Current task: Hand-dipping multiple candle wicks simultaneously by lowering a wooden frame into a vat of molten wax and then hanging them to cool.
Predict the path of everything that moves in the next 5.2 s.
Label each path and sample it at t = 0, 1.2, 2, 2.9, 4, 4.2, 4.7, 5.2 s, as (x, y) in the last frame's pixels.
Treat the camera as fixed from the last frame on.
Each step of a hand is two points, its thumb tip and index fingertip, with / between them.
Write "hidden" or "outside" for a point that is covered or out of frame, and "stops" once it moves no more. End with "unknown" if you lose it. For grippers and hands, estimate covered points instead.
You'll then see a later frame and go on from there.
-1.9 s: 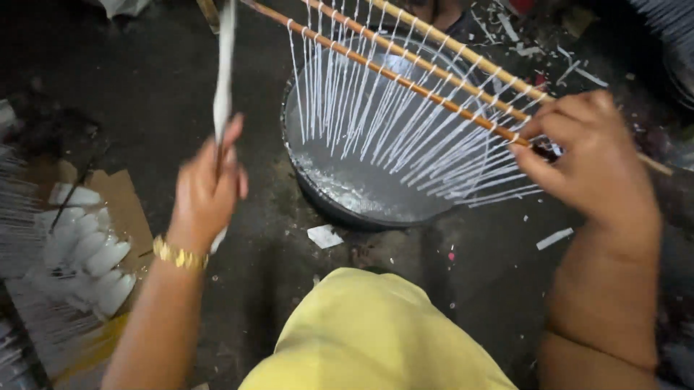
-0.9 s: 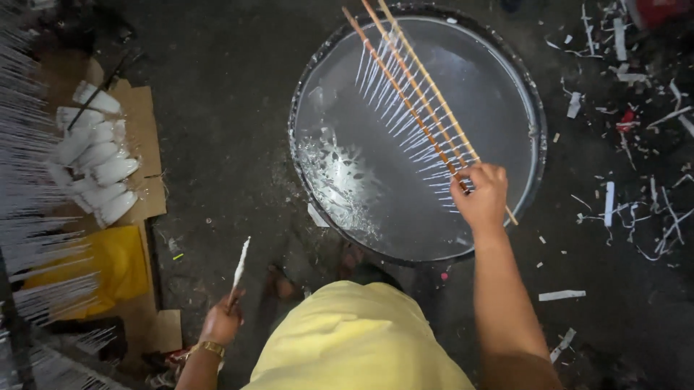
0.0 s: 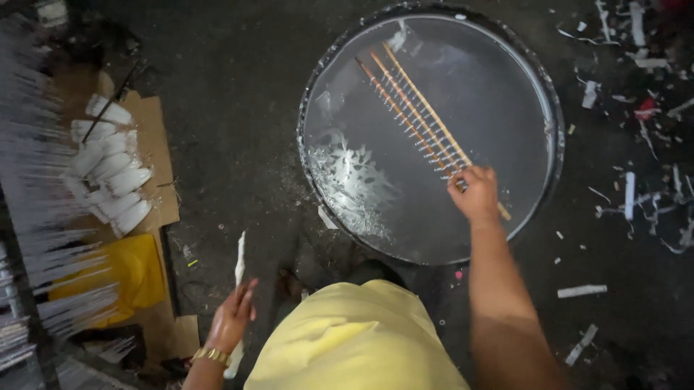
wax-coated stick: (239, 290) (348, 187) (276, 218) (216, 255) (311, 217) (313, 230) (271, 286) outside
bunch of three wooden rods with hanging wicks: (421, 125) (650, 61) (432, 114) (414, 136) (467, 110) (474, 111) (497, 87) (366, 340)
left hand: (250, 292)/(256, 282) (333, 205)/(338, 189) (265, 240)/(271, 231) (208, 281)/(213, 270) (296, 240)/(303, 230) (299, 252)/(307, 240) (262, 315)/(270, 293) outside
right hand: (454, 180)/(456, 177) outside (476, 193)/(485, 189) (439, 191)/(441, 186) (516, 177)/(531, 171) (527, 173)/(545, 165) (644, 178)/(665, 169) (468, 388)/(487, 380)

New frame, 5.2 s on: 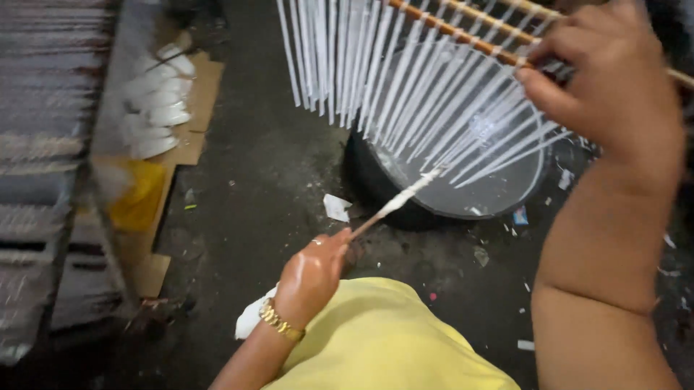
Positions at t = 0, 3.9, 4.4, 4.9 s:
wax-coated stick: (361, 229) hidden hidden outside
bunch of three wooden rods with hanging wicks: (477, 38) outside outside outside
right hand: (525, 73)/(538, 63) outside outside outside

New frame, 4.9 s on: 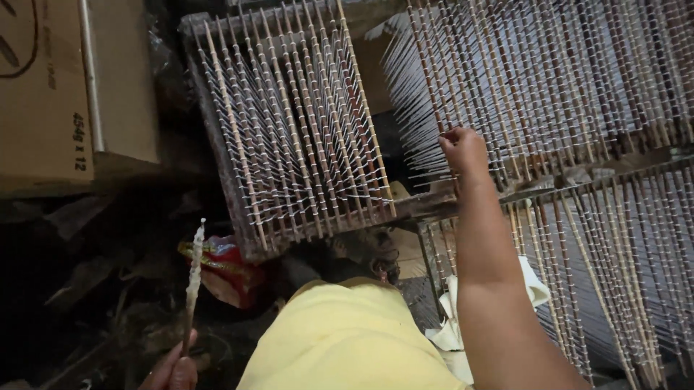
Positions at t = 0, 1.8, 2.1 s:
bunch of three wooden rods with hanging wicks: (349, 108) (355, 101) (368, 103)
right hand: (439, 138)/(444, 141) (363, 159)/(373, 158) (378, 150)/(386, 149)

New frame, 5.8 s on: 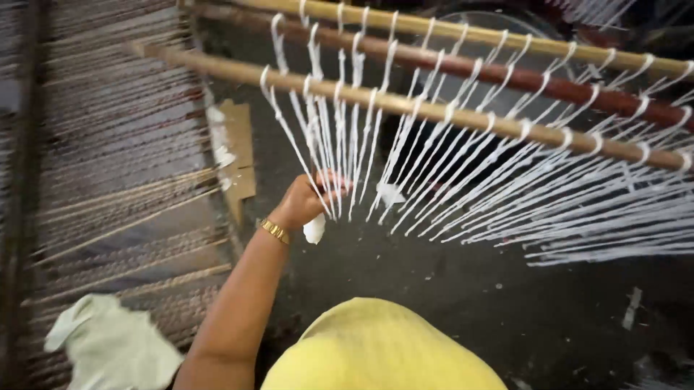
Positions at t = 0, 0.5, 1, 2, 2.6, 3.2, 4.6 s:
wax-coated stick: (316, 173) (365, 140) (314, 56) outside (451, 31) (454, 67) (479, 16)
bunch of three wooden rods with hanging wicks: (477, 92) hidden hidden outside (519, 25) (500, 48) (530, 11)
left hand: (351, 193)/(349, 185) (403, 166)/(402, 151) (347, 64)/(355, 64) outside (463, 42)/(466, 25) (466, 72)/(467, 60) (470, 27)/(475, 18)

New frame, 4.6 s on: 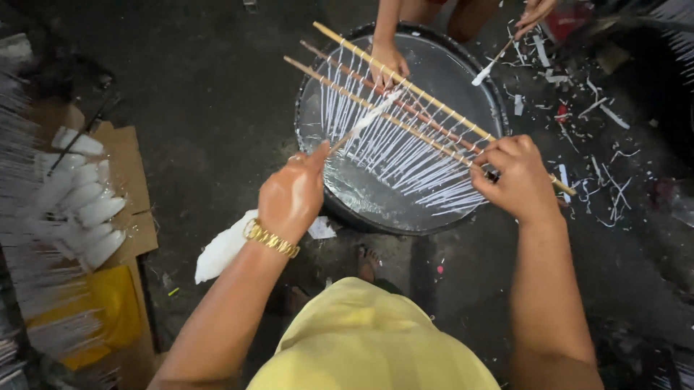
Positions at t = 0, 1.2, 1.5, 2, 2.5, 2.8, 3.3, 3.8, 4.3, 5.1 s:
wax-coated stick: (331, 149) (330, 155) (339, 163) (299, 218) (282, 250) (289, 257) (261, 269) (294, 216) (299, 207) (322, 157)
bunch of three wooden rods with hanging wicks: (418, 114) (462, 85) (477, 75) (444, 59) (393, 115) (385, 129) (385, 133) (441, 90) (437, 90) (476, 40)
left hand: (317, 171)/(327, 150) (319, 179)/(321, 158) (333, 181)/(332, 163) (293, 233)/(299, 231) (277, 265)/(280, 253) (282, 277)/(285, 263) (254, 292)/(254, 280) (282, 240)/(290, 221) (292, 224)/(297, 211) (311, 183)/(312, 164)
right hand: (472, 171)/(479, 165) (544, 158)/(549, 152) (562, 158)/(572, 149) (514, 148)/(522, 143) (430, 170)/(437, 164) (420, 173)/(424, 170) (412, 174)/(414, 172) (482, 134)/(484, 131) (472, 140)/(481, 134) (554, 95)/(566, 85)

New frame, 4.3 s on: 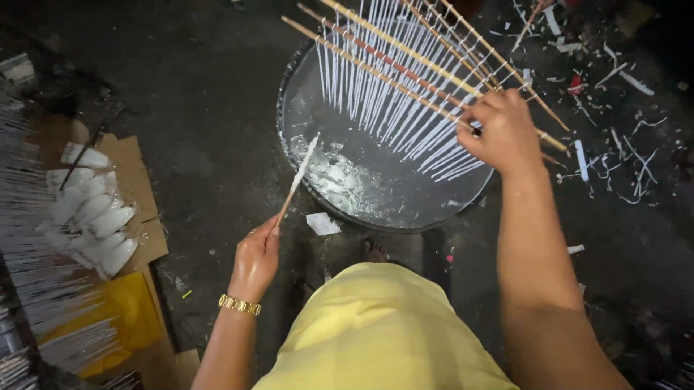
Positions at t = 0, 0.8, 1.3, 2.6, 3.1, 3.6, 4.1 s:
wax-coated stick: (282, 212) (296, 161) (288, 200) outside outside outside outside
bunch of three wooden rods with hanging wicks: (418, 78) (441, 24) outside hidden hidden outside outside
left hand: (275, 230)/(280, 217) (287, 189)/(287, 169) (284, 228)/(284, 202) outside outside outside outside
right hand: (459, 128)/(468, 122) (531, 78)/(545, 66) (513, 42)/(521, 14) unknown

